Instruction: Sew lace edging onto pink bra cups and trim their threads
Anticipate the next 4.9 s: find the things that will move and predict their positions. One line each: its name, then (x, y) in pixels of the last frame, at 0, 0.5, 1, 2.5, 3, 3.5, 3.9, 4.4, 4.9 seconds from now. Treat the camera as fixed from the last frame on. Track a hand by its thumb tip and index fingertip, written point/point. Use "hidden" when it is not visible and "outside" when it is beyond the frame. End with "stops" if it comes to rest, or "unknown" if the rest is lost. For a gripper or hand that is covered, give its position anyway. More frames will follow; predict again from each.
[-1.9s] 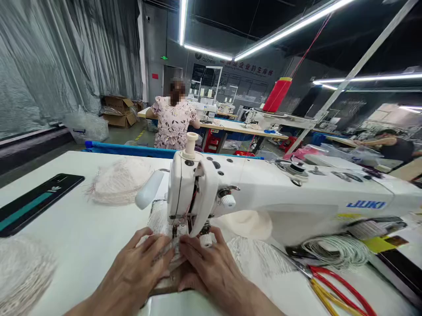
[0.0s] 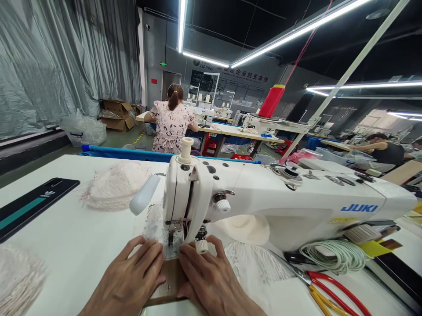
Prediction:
pale pink bra cup with white lace: (158, 233) (154, 237) outside hidden hidden hidden hidden hidden hidden
left hand: (163, 264)/(167, 257) (159, 259)/(163, 240) outside unknown
right hand: (174, 283)/(178, 261) (171, 279)/(179, 263) outside/(169, 282) unknown

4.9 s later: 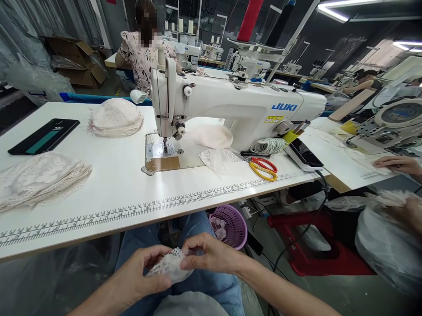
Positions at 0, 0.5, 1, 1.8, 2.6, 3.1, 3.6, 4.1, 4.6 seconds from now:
pale pink bra cup with white lace: (171, 267) (175, 262) (176, 267) (176, 278) hidden hidden (166, 278) (173, 271) (176, 263)
left hand: (174, 277)/(177, 256) (181, 261)/(179, 266) (173, 258)/(172, 271) (175, 259)/(163, 276) unknown
right hand: (180, 269)/(186, 266) (177, 262)/(189, 263) (192, 270)/(191, 267) (201, 302)/(193, 277) unknown

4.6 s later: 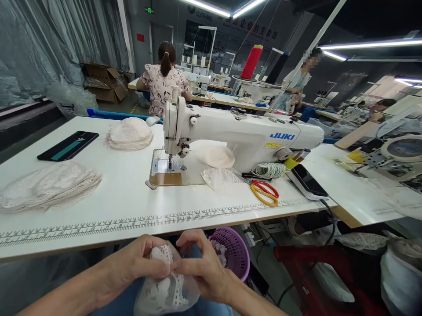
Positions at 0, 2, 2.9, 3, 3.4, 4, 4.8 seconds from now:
pale pink bra cup with white lace: (166, 283) (164, 169) (158, 160) (157, 159) (155, 157) (162, 190) (169, 291)
left hand: (176, 269)/(177, 271) (166, 158)/(167, 167) (166, 174)/(171, 173) (166, 176)/(172, 172) (166, 175)/(171, 170) (164, 177)/(166, 176) (178, 273)/(171, 284)
right hand: (177, 276)/(172, 270) (176, 170)/(172, 171) (175, 171)/(175, 173) (175, 171)/(175, 173) (176, 168)/(177, 174) (173, 180)/(175, 179) (180, 264)/(180, 271)

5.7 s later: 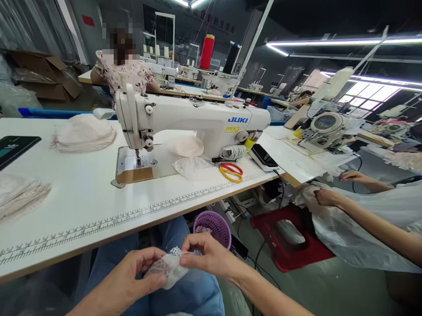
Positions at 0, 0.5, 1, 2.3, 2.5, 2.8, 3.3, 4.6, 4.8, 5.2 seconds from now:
pale pink bra cup with white lace: (169, 268) (171, 269) (162, 268) (156, 284) (155, 280) (148, 276) (91, 263) (128, 173) (131, 167) (131, 156)
left hand: (172, 273)/(175, 268) (173, 257)/(172, 272) (173, 261)/(169, 272) (164, 270)/(157, 293) (160, 268)/(154, 289) (155, 278)/(156, 279) (114, 227)/(110, 242) (130, 158)/(133, 164) (135, 173)/(138, 172) unknown
right hand: (179, 263)/(185, 263) (172, 275)/(178, 264) (169, 270)/(178, 265) (166, 302)/(164, 281) (158, 284)/(166, 279) (154, 279)/(163, 277) (119, 241)/(131, 246) (141, 172)/(137, 173) (142, 172)/(138, 172) (142, 170)/(140, 167)

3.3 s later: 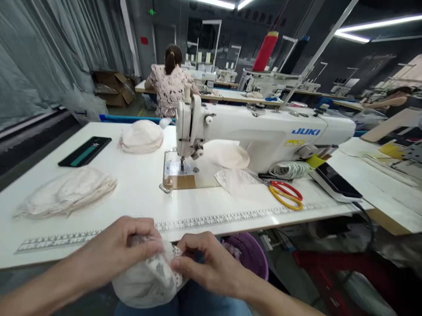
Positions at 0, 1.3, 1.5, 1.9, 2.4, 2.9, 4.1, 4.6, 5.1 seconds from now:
pale pink bra cup with white lace: (149, 275) (174, 180) (175, 173) (176, 163) (174, 165) (174, 164) (172, 161) (169, 182) (163, 205)
left hand: (168, 241)/(162, 254) (175, 164)/(178, 171) (178, 179)/(181, 179) unknown
right hand: (173, 259)/(182, 266) (187, 181)/(182, 181) (187, 181)/(183, 180) (186, 178)/(184, 174) (188, 178)/(187, 178) (192, 174)/(188, 171) (187, 178)/(185, 173) (191, 177)/(188, 176) (173, 206)/(170, 190)

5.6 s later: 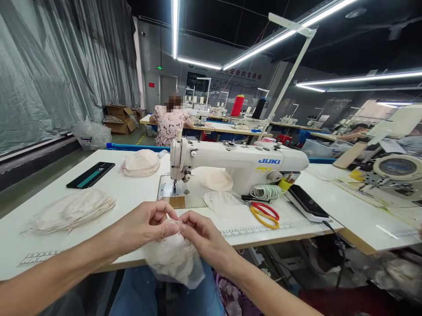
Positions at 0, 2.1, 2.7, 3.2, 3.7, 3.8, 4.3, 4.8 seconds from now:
pale pink bra cup with white lace: (173, 255) (150, 222) (148, 235) (161, 277) (169, 291) (170, 284) (147, 212) (155, 201)
left hand: (183, 220)/(173, 226) (159, 204)/(164, 206) (167, 219)/(160, 217) (174, 263)/(167, 266) (181, 264)/(169, 269) (180, 263)/(169, 268) (170, 195)/(160, 196) (171, 190)/(167, 190)
right hand: (180, 225)/(178, 231) (187, 205)/(188, 209) (167, 233)/(169, 217) (180, 271)/(183, 265) (195, 275)/(196, 281) (197, 271)/(198, 278) (173, 210)/(176, 219) (175, 204)/(171, 203)

